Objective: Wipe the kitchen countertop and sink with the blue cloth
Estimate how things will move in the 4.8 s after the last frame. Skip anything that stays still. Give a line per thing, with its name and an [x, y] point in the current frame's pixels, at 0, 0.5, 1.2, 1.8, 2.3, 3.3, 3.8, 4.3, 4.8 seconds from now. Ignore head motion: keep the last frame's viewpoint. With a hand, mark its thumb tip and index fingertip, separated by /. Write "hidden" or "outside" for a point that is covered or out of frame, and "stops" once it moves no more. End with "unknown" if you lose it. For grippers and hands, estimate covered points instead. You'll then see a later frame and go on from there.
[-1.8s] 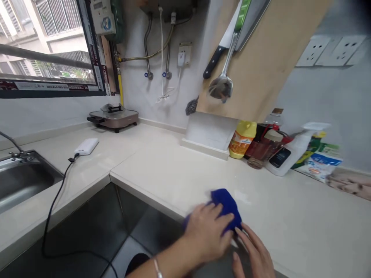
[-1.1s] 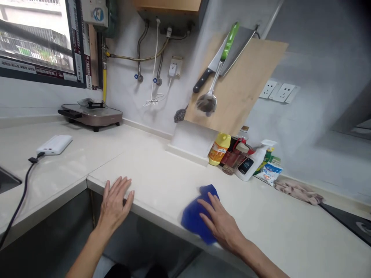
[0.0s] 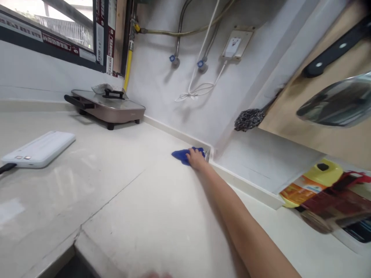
blue cloth: [189, 156] [165, 168] outside outside outside outside hidden outside [230, 216]
right hand: [188, 154]/[189, 150] [164, 172]/[166, 160] outside outside outside outside unknown

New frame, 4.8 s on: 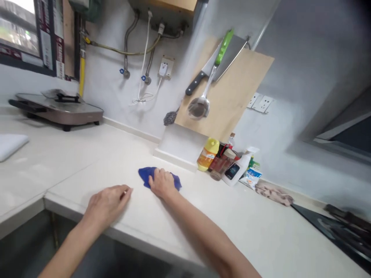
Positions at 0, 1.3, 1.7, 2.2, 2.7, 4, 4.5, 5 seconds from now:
blue cloth: [158, 178] [154, 164] [104, 159] [105, 196] [199, 238] [130, 149] [144, 145] [135, 152]
left hand: [129, 191]/[130, 197] [87, 177]/[81, 196] [84, 178]/[79, 196] [77, 175]/[75, 194] [82, 178]/[79, 194] [82, 182]/[75, 201] unknown
right hand: [151, 177]/[157, 176] [153, 162]/[158, 163] [98, 157]/[106, 154] [107, 204]/[102, 187] [203, 248]/[193, 228] [129, 149]/[131, 145] [142, 144]/[147, 143] [135, 152]/[138, 148]

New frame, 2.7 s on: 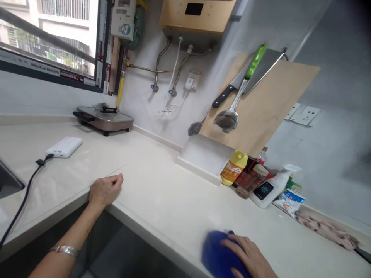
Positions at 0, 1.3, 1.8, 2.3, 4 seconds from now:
blue cloth: [223, 254] [154, 153] [166, 151] [158, 157] [227, 190]
right hand: [227, 266]/[217, 242] [153, 153]/[155, 149] [165, 149]/[169, 148] [158, 157]/[161, 153] [231, 191]/[230, 190]

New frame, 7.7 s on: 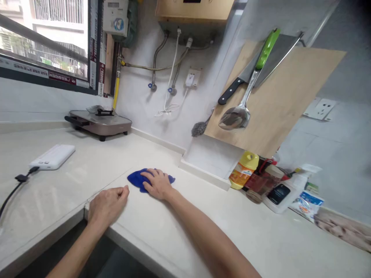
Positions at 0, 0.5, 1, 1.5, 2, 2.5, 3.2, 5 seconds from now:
blue cloth: [147, 180] [166, 171] [181, 206] [188, 188] [195, 192] [199, 218] [196, 196] hidden
right hand: [143, 184]/[141, 174] [163, 172]/[163, 165] [192, 223]/[182, 199] [203, 172]/[197, 175] [197, 174]/[194, 179] [205, 200]/[206, 193] [221, 159]/[217, 166] unknown

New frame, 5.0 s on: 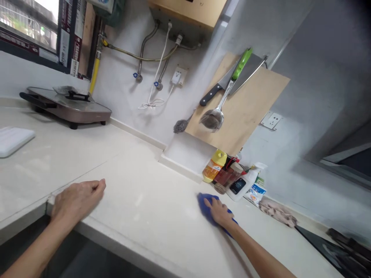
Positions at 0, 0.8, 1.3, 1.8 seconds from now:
blue cloth: hidden [100, 180] [184, 265] [258, 263]
left hand: [104, 180]/[102, 196] [92, 179]/[93, 192] [70, 176]/[64, 185] [76, 177]/[66, 181]

